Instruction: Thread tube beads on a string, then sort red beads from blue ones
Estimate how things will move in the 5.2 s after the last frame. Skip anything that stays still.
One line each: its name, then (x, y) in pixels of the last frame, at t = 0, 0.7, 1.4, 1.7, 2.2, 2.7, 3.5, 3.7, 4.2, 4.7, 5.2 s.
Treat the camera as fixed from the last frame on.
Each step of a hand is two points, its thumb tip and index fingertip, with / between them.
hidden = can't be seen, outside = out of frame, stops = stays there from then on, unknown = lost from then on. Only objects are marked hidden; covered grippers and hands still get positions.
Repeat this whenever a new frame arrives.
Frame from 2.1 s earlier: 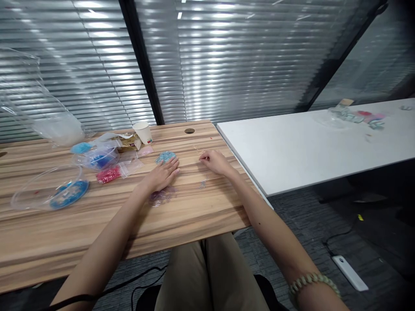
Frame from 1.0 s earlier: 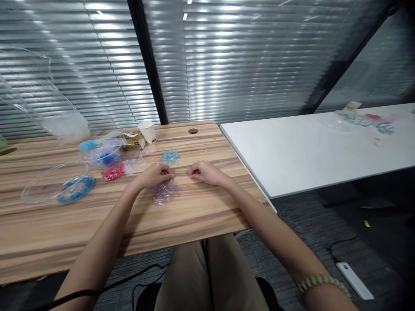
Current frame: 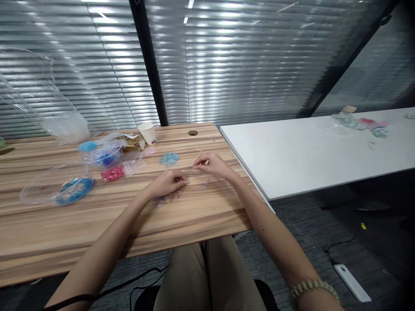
thin clear beading string: (191, 170) (201, 176) (195, 173) (190, 170) (201, 178) (199, 177) (188, 173) (194, 171) (198, 177) (197, 178) (192, 179)
left hand: (188, 182)/(186, 185) (187, 183)/(186, 185) (191, 177)/(192, 179) (189, 172)/(191, 174) (192, 184)/(192, 188) (191, 182)/(182, 190) (188, 171)/(187, 181) (189, 175)/(192, 175) (187, 179)/(189, 181) (188, 179)/(189, 182) (189, 180)/(196, 181)
right hand: (196, 167)/(193, 168) (218, 178)/(219, 176) (201, 176)/(199, 177) (194, 172)/(191, 174) (209, 178)/(209, 178) (209, 178)/(208, 178) (192, 179)/(189, 183) (200, 175)/(197, 176) (209, 182)/(207, 181) (206, 184)/(205, 183) (196, 181)/(193, 183)

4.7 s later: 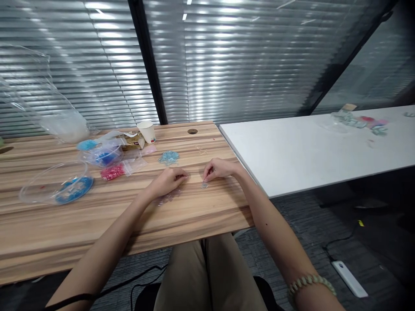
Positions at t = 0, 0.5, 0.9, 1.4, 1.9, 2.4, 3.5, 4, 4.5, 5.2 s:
thin clear beading string: (196, 176) (191, 178) (205, 170) (212, 173) (210, 174) (202, 175) (183, 175) (184, 177) stops
left hand: (188, 177)/(189, 180) (189, 178)/(196, 179) (192, 180)/(198, 179) (191, 180)/(194, 183) (190, 180)/(192, 185) (186, 185)/(189, 187) (183, 169)/(176, 180) (184, 179)/(184, 179) (186, 187)/(183, 187) (187, 198)/(184, 194)
right hand: (205, 182)/(205, 181) (195, 180)/(193, 182) (212, 172)/(216, 173) (233, 187)/(232, 178) (228, 186)/(230, 180) (213, 176)/(218, 175) (183, 182)/(191, 184) (183, 182)/(191, 183) (187, 172)/(193, 176) (189, 166)/(192, 172)

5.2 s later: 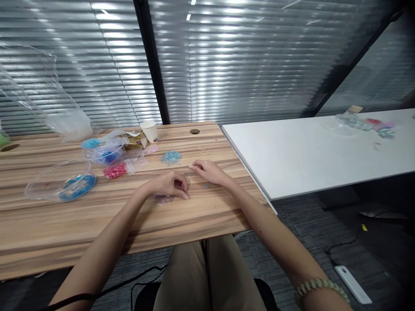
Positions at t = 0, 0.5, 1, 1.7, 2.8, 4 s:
thin clear beading string: (189, 176) (189, 175) (189, 175) (201, 183) (199, 178) (175, 165)
left hand: (189, 198)/(185, 194) (187, 196)/(184, 194) (184, 194)/(182, 193) (193, 186)/(191, 184) (196, 180)/(201, 182) (168, 166)/(173, 164)
right hand: (191, 166)/(194, 173) (192, 164)/(197, 171) (193, 163)/(197, 171) (212, 189)/(213, 183) (199, 184)/(203, 182) (175, 166)/(179, 166)

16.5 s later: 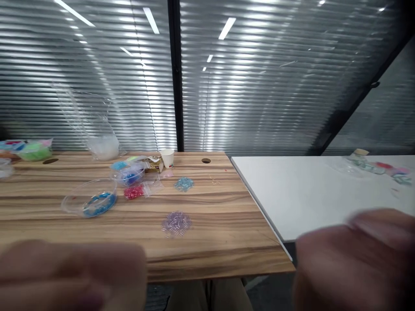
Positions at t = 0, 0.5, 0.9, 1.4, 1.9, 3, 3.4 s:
clear plastic bowl with blue beads: (90, 198) (90, 198) (90, 198) (90, 198) (92, 199) outside (161, 308)
pile of purple tube beads: (176, 224) (176, 224) (176, 224) (176, 224) (176, 224) (175, 223) (165, 232)

